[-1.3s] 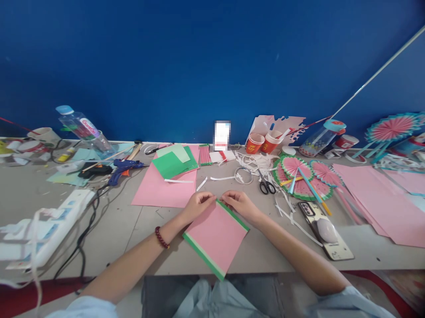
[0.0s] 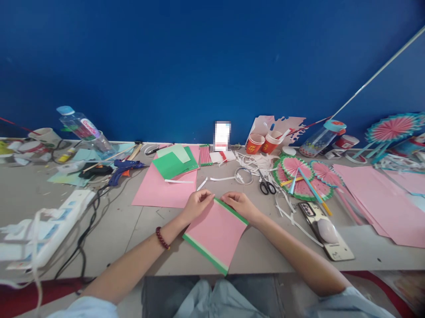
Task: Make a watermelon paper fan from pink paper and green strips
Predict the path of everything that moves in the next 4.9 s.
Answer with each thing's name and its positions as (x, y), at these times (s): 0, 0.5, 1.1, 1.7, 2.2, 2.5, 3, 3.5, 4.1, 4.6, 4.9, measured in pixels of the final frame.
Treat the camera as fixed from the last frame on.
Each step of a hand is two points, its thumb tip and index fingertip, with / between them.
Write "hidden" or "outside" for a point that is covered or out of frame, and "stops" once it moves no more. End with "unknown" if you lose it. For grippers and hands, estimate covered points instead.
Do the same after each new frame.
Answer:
pink paper with green edges: (216, 235) (217, 235) (220, 228) (221, 229) (223, 232) (222, 232) (221, 229) (221, 229) (219, 218) (222, 216) (222, 216)
left hand: (215, 195)/(210, 202) (218, 200)/(215, 203) (214, 191)/(209, 202) (216, 195)/(211, 205) (216, 198)/(211, 208) (217, 199)/(213, 207) (214, 196)/(209, 206) (215, 199)/(214, 203) (207, 190)/(202, 202) (182, 178)/(182, 169) (177, 177)/(179, 174)
right hand: (221, 198)/(221, 204) (221, 202)/(220, 206) (225, 199)/(223, 203) (224, 199)/(219, 196) (223, 200)/(220, 202) (223, 200)/(219, 200) (231, 195)/(228, 197) (234, 187)/(237, 195) (226, 196)/(224, 198) (228, 193)/(226, 195) (229, 194)/(226, 192)

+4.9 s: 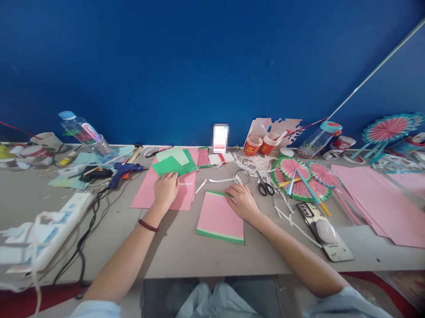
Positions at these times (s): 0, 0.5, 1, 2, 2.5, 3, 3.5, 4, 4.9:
green paper square: (169, 166) (185, 171) (202, 172) (189, 166) (186, 167) (182, 166) (175, 164) (176, 166) (177, 169)
black-handled scissors: (264, 186) (264, 186) (262, 184) (279, 175) (263, 183) (264, 171) (261, 174) (253, 171) hidden
left hand: (176, 179)/(178, 176) (189, 182)/(194, 179) (193, 182)/(196, 179) (186, 177)/(182, 182) (193, 179)/(185, 182) (187, 177)/(183, 178) (180, 175)/(175, 179) unknown
right hand: (228, 195)/(225, 194) (244, 187)/(243, 188) (264, 188)/(266, 187) (278, 179)/(285, 178) (257, 180)/(262, 184) (261, 172)/(264, 170) (261, 175)/(263, 174) (251, 171)/(248, 170) (252, 168)/(249, 169)

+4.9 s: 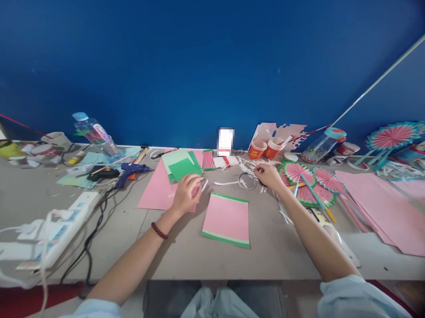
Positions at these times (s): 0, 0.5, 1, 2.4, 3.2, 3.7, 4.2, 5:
pink paper with green edges: (226, 220) (226, 220) hidden (237, 227) stops
left hand: (199, 186)/(204, 180) (212, 205)/(218, 202) unknown
right hand: (256, 171)/(254, 172) (255, 171)/(252, 172) (255, 170)/(254, 172) (230, 191)/(225, 197) (222, 201)/(223, 202) (224, 200)/(226, 203) stops

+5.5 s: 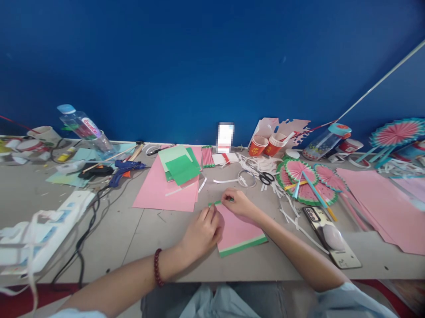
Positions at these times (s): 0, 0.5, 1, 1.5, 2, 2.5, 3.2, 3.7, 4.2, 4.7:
left hand: (216, 227)/(220, 216) (216, 227)/(221, 216) (217, 227)/(221, 213) (219, 224)/(220, 208) (219, 224)/(220, 207) (219, 225)/(219, 216) (217, 224)/(219, 218) (215, 225)/(221, 217) (215, 215)/(219, 211) (223, 227)/(223, 226)
right hand: (225, 200)/(223, 204) (226, 200)/(224, 205) (225, 201)/(225, 204) (225, 202)/(226, 205) (227, 201)/(226, 205) (227, 199)/(226, 204) (225, 194)/(226, 199) (226, 194)/(222, 196) (228, 197)/(223, 191) (226, 225)/(220, 219)

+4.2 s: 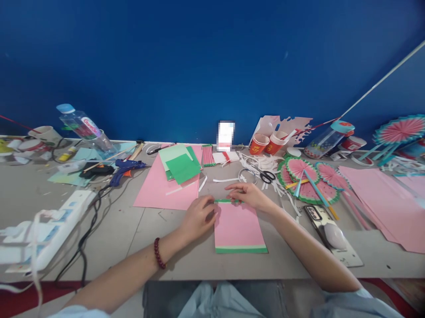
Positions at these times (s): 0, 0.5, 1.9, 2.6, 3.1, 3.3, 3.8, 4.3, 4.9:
left hand: (216, 213)/(219, 210) (224, 225)/(224, 225) (221, 220)/(224, 221) (220, 226)/(229, 215) stops
right hand: (229, 196)/(224, 190) (226, 224)/(220, 218) (234, 219)/(236, 222) (241, 202)/(236, 206) stops

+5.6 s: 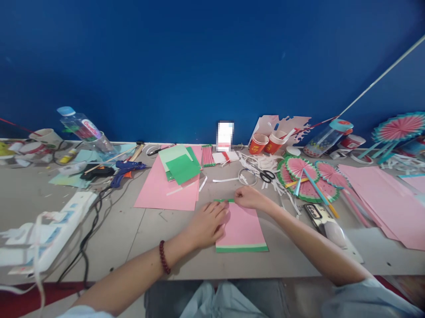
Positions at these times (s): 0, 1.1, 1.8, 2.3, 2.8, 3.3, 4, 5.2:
left hand: (222, 226)/(231, 214) (222, 226)/(230, 213) (226, 226)/(232, 207) (234, 219)/(234, 203) (233, 218)/(233, 205) (232, 218)/(234, 203) stops
right hand: (239, 201)/(238, 205) (243, 199)/(245, 204) stops

